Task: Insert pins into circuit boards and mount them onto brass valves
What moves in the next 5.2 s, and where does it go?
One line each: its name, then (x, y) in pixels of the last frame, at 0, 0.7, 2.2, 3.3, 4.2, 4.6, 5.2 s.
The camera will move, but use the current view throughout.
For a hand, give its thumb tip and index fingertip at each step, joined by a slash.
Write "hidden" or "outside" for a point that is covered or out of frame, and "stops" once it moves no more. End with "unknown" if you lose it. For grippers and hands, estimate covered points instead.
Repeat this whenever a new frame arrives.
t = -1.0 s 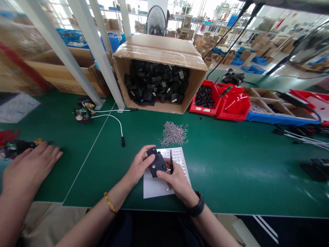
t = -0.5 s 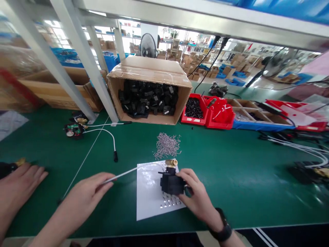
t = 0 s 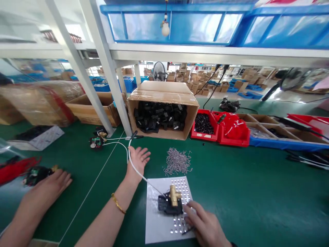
black tweezers: (188, 230) (187, 166) (187, 196) (188, 164) (191, 218) (190, 223) (181, 203)
left hand: (137, 149)/(141, 144) (173, 166)/(176, 169) (164, 190)/(166, 192) (152, 178)/(154, 180) (162, 222)/(166, 219) (165, 219)/(167, 217) (166, 218)/(166, 218)
right hand: (194, 213)/(185, 204) (195, 169)/(193, 171) (183, 198)/(178, 195) (191, 168)/(192, 170) (188, 216)/(186, 215) (188, 217)/(182, 217) (179, 214)/(176, 191)

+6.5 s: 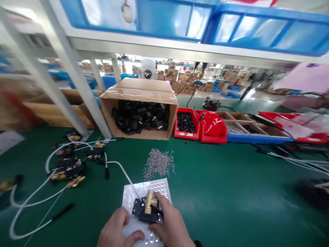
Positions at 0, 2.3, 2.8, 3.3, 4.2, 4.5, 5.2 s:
black valve unit with closed cover, brass fitting and white cable: (148, 210) hidden hidden (253, 182) stops
black tweezers: (158, 210) (243, 111) (237, 96) (181, 177) (148, 200) (171, 197) (163, 190)
bundle of red rubber rings: hidden (226, 115) (223, 101) (157, 182) (123, 214) (131, 212) (142, 207)
white tie strip: hidden hidden hidden (158, 172) (133, 210) (134, 209) (141, 193)
right hand: (158, 230)/(154, 196) (231, 109)/(232, 110) (223, 99)/(226, 98) (162, 179)/(169, 179) (134, 210)/(141, 215) (152, 199)/(151, 192) (146, 187)/(147, 191)

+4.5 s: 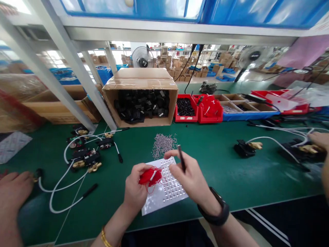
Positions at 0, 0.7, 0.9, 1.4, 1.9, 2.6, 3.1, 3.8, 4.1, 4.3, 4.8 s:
black tweezers: (182, 159) (175, 157) (178, 143) (179, 149) (184, 149) (172, 154) (168, 159) (175, 153) (191, 140) (201, 147) (168, 162)
bundle of red rubber rings: (151, 176) (160, 171) (155, 170) (154, 171) (156, 171) (156, 171) (157, 173) (155, 175) (158, 178) (152, 170) (158, 168)
white tie strip: (153, 174) (157, 162) (157, 160) (150, 162) (158, 162) (156, 161) (155, 163) (159, 159) (172, 149) (155, 149) (159, 170)
left hand: (150, 174)/(149, 168) (155, 168)/(157, 162) (153, 166)/(154, 167) (150, 163)/(153, 163) (150, 165)/(155, 165) (153, 164)/(155, 163) (152, 166)/(155, 165) (153, 164)/(153, 162) (162, 167)/(163, 171) (155, 162)/(154, 164) (156, 172)/(159, 166)
right hand: (167, 162)/(165, 159) (161, 157)/(162, 160) (168, 147)/(170, 151) (172, 150)/(172, 149) (169, 152)/(169, 155) (160, 161)/(160, 159) (168, 159)/(161, 158) (164, 160)/(163, 161) (181, 140)/(179, 142) (179, 146)/(181, 147) (165, 161)/(161, 160)

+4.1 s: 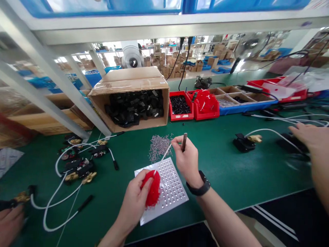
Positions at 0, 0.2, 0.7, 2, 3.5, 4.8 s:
black tweezers: (184, 143) (195, 150) (161, 168) (180, 157) hidden hidden
bundle of red rubber rings: (151, 188) (143, 179) (150, 175) (158, 174) hidden (127, 141)
white tie strip: (165, 154) (148, 156) (152, 178) (164, 160) hidden hidden
left hand: (155, 175)/(157, 179) (147, 171)/(147, 172) (149, 181)/(152, 174) (158, 174)/(160, 170) unknown
right hand: (174, 143)/(172, 146) (173, 150)/(175, 150) (158, 167)/(154, 167) (169, 156)/(168, 157) unknown

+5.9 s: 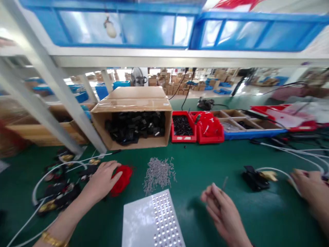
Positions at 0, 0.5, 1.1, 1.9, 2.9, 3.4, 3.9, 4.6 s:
black tweezers: (222, 189) (207, 159) (208, 158) (207, 161) hidden hidden (169, 230) (144, 232)
handful of small black parts: hidden hidden (181, 121) (167, 162) (125, 157) (120, 157) stops
black valve unit with exposed green circuit board and white cable: (67, 196) (67, 196) (67, 196) (67, 196) (67, 196) (59, 204) (87, 213) (133, 229)
left hand: (125, 171)/(127, 165) (192, 128)/(191, 122) (191, 119)/(188, 119) (173, 142)/(173, 151) (124, 153)/(124, 152) (58, 195)/(52, 198) unknown
right hand: (212, 183)/(208, 191) (205, 154)/(201, 160) (206, 153)/(201, 158) (204, 155)/(203, 159) unknown

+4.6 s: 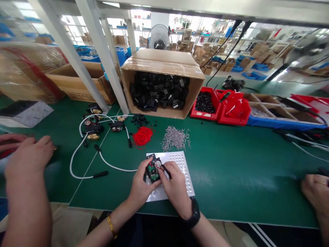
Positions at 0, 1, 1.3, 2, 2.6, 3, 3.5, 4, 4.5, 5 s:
black tweezers: (167, 172) (149, 122) (161, 107) (157, 128) (217, 147) (239, 161) (210, 150) (247, 154) (223, 155) (164, 204)
black valve unit with exposed green circuit board and white cable: (154, 170) (159, 172) (158, 171) (140, 168) (155, 175) (161, 176) (158, 176) (156, 176) (167, 173) (167, 171)
single thin red rubber ring: hidden hidden (151, 123) (176, 142) (203, 161) (210, 158) (213, 164) (219, 163) (220, 164) (149, 212)
left hand: (160, 178)/(152, 160) (156, 179)/(153, 158) (156, 178)/(152, 158) (143, 171)/(139, 157) (159, 181)/(153, 158) (166, 182)/(164, 165) (163, 181)/(159, 163) (161, 183)/(157, 162) (169, 182)/(163, 157) (168, 179)/(166, 162)
right hand: (160, 170)/(159, 171) (153, 126)/(152, 127) (158, 115)/(158, 114) (160, 128)/(157, 127) (206, 151)/(206, 150) (232, 160)/(230, 164) (211, 155)/(214, 157) (240, 156)/(239, 160) (222, 156)/(223, 159) (171, 194)/(166, 194)

